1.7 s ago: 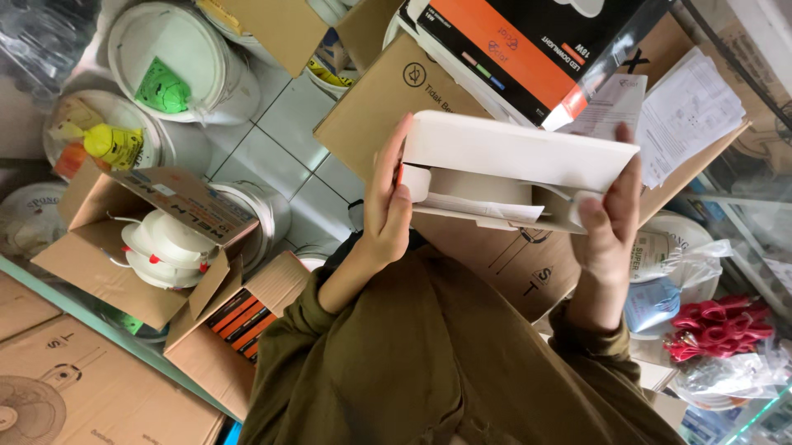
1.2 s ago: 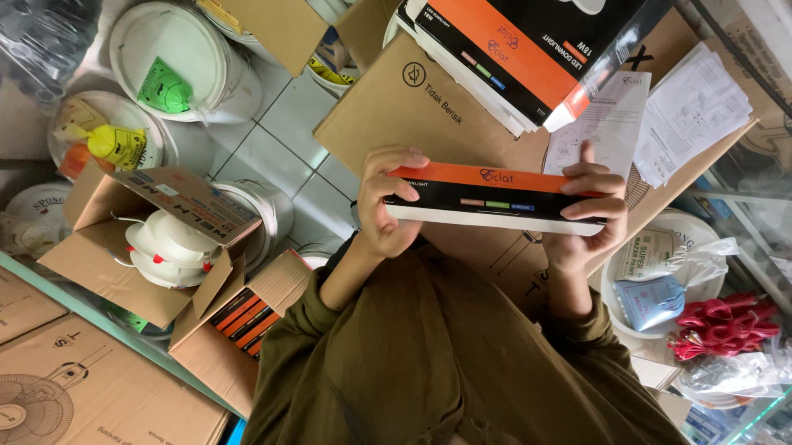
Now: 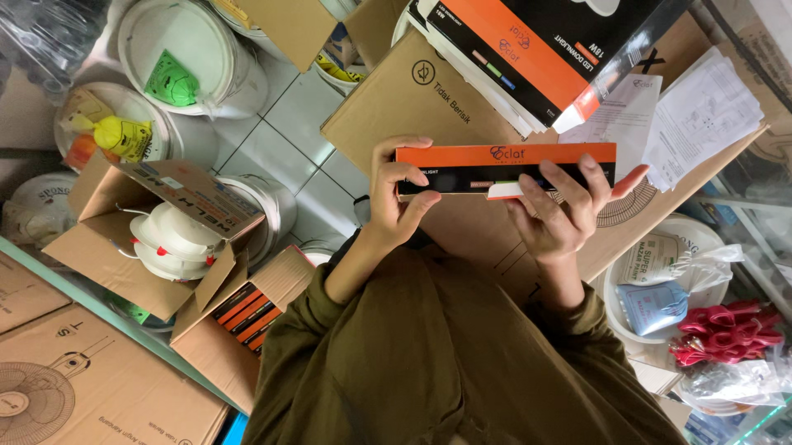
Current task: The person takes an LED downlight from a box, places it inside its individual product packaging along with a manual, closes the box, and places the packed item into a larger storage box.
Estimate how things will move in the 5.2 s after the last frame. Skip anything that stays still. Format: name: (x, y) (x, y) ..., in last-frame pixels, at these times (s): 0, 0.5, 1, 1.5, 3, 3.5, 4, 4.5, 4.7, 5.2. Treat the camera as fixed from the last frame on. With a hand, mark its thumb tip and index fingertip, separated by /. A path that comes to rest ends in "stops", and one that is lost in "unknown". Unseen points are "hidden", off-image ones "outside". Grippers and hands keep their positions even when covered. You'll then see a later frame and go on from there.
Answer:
black and orange downlight box: (505, 171) (503, 166) (502, 161) (502, 161) (423, 248) (257, 391) outside outside outside outside
left hand: (441, 190)/(418, 174) (441, 190)/(418, 172) (440, 185)/(418, 169) (439, 185)/(418, 169) (427, 304)/(382, 297) outside (229, 401)/(220, 404) (229, 410)/(195, 412) (225, 411)/(189, 418) (214, 420)/(176, 430)
right hand: (510, 196)/(522, 187) (504, 211)/(519, 195) (510, 198)/(513, 195) (511, 197)/(514, 197) (455, 257)/(451, 201) (296, 390)/(246, 366) outside outside outside outside

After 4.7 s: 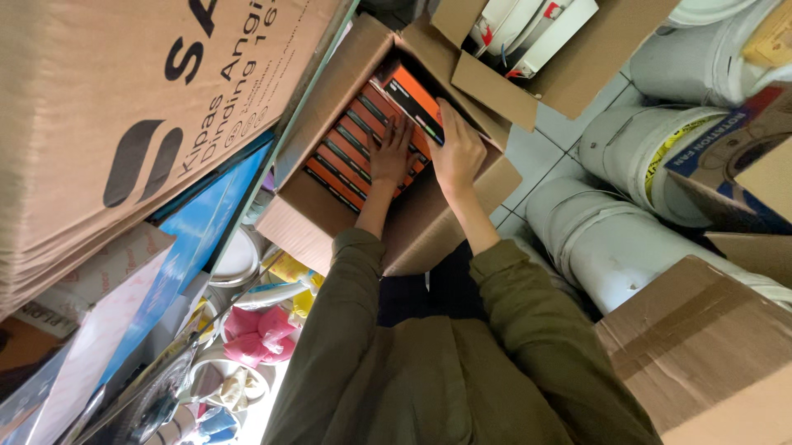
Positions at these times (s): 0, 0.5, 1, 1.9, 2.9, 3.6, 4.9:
black and orange downlight box: (416, 100) (409, 74) (405, 74) (410, 76) (405, 97) (404, 105) (454, 80)
left hand: (420, 156)/(410, 119) (409, 147)/(397, 109) (410, 146)/(396, 108) (414, 147)/(402, 109) (379, 112)/(384, 65) (397, 107)/(384, 72) (582, 157)/(595, 135)
right hand: (428, 128)/(442, 97) (428, 109)/(443, 72) (406, 103)/(420, 57) (420, 108)/(404, 63) (398, 161)/(407, 107) (391, 175)/(406, 113) (788, 194)/(787, 172)

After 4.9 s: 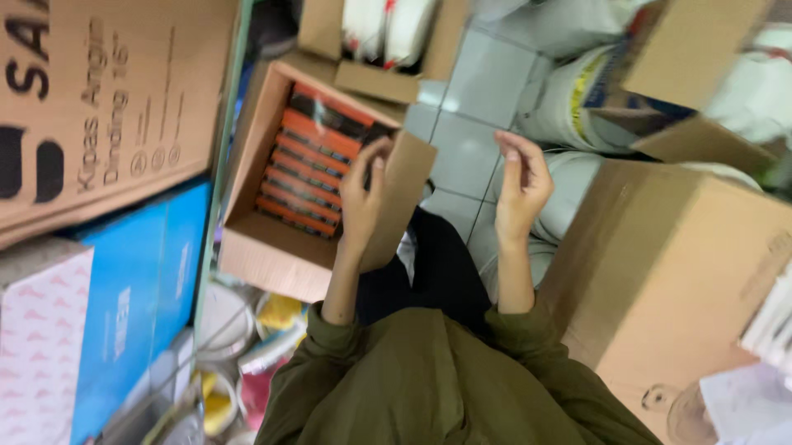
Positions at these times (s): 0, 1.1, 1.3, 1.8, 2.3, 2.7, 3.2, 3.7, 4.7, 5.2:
left hand: (379, 158)/(384, 140) outside outside outside outside outside outside outside outside outside
right hand: (513, 150)/(506, 136) outside outside outside outside outside outside outside outside outside

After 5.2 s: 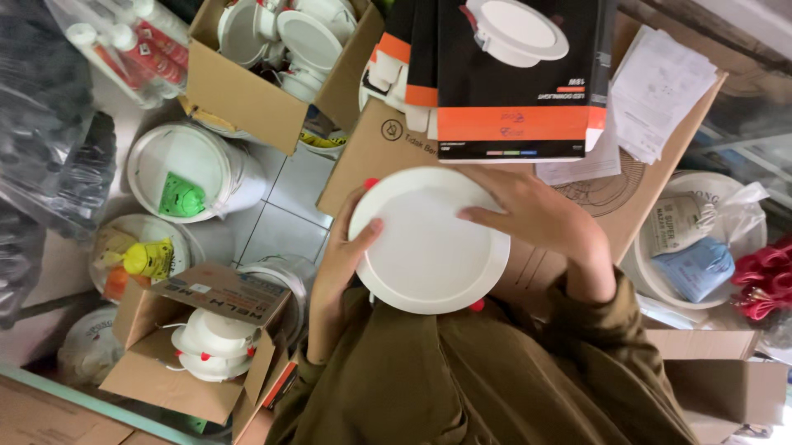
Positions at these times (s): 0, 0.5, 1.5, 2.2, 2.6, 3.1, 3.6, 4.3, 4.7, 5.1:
black and orange downlight box: (520, 64) (520, 64) (513, 76) (420, 181) (413, 194) (444, 216) (442, 237) (447, 234) (420, 244) (404, 231)
round white LED downlight: (428, 240) (475, 228) (465, 254) stops
left hand: (379, 223)/(374, 189) (437, 205)/(432, 186) (422, 147)/(426, 130) (358, 245)/(312, 217) (323, 248)/(308, 247) (388, 302)/(296, 272) (407, 327)/(291, 297) (409, 367)/(348, 326) (327, 363)/(313, 321) (307, 341)/(284, 314)
right hand: (463, 209)/(458, 165) (585, 138)/(622, 106) (590, 113)/(596, 93) (472, 200)/(475, 173) (480, 203)/(478, 198) (500, 229)/(541, 143) (530, 242)/(508, 211) (534, 177)/(506, 182) (522, 213)/(489, 206) (472, 182)/(482, 172)

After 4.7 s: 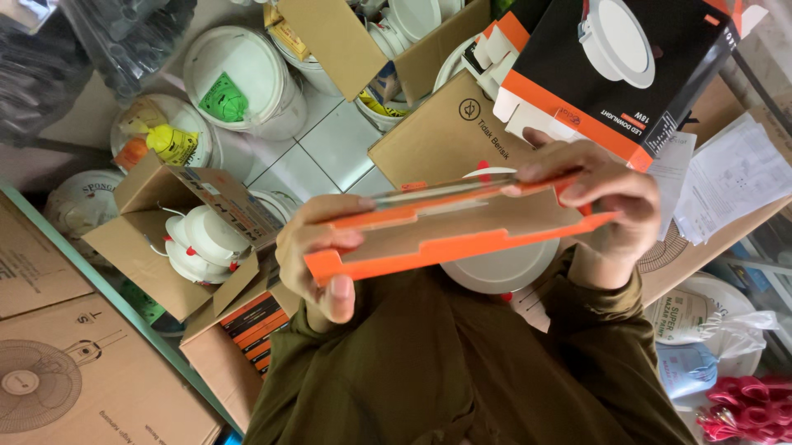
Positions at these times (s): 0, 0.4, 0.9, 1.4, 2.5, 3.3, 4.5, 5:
black and orange downlight box: (455, 226) (441, 209) (441, 203) (429, 143) (428, 134) (402, 114) (444, 162) (451, 158)
left hand: (345, 273)/(344, 233) (336, 245)/(324, 213) (369, 244)/(308, 241) (389, 224)/(336, 211) (387, 220)/(348, 212) (343, 189)/(277, 103) (373, 259)/(310, 204) (321, 187)/(287, 176)
right hand: (588, 227)/(563, 205) (551, 181)/(566, 174) (521, 203)/(547, 174) (498, 184)/(545, 139) (516, 184)/(542, 154) (556, 195)/(546, 114) (517, 191)/(563, 151) (577, 137)/(558, 105)

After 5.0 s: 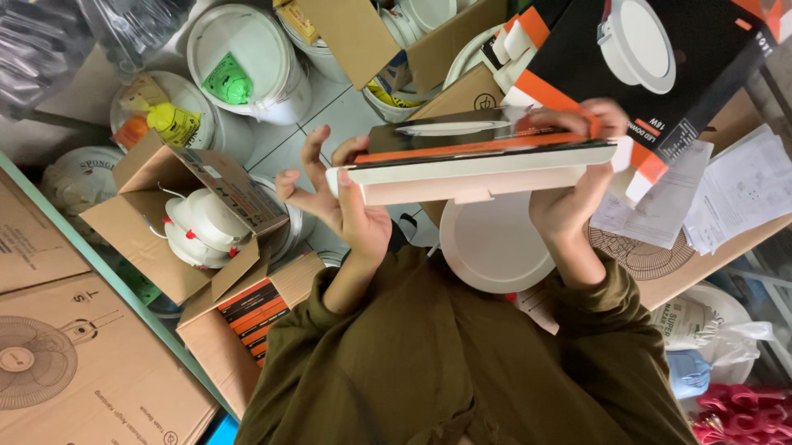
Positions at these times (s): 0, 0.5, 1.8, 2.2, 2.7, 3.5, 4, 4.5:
black and orange downlight box: (476, 158) (460, 138) (459, 154) (451, 160) (437, 175) (284, 158) (404, 167) (409, 164)
round white LED downlight: (497, 237) (497, 237) (497, 237) (497, 237) (497, 237) (502, 214) (654, 130) (586, 140)
left hand: (340, 175)/(306, 160) (362, 182)/(347, 101) (410, 208)/(350, 108) (417, 192)/(357, 122) (397, 201)/(360, 154) (264, 192)/(179, 196) (384, 186)/(354, 135) (411, 174)/(378, 122)
right hand: (606, 150)/(588, 116) (565, 150)/(564, 77) (513, 192)/(563, 94) (507, 165)/(534, 127) (490, 202)/(517, 138) (531, 199)/(532, 180) (766, 183)/(774, 160) (702, 197)/(733, 165)

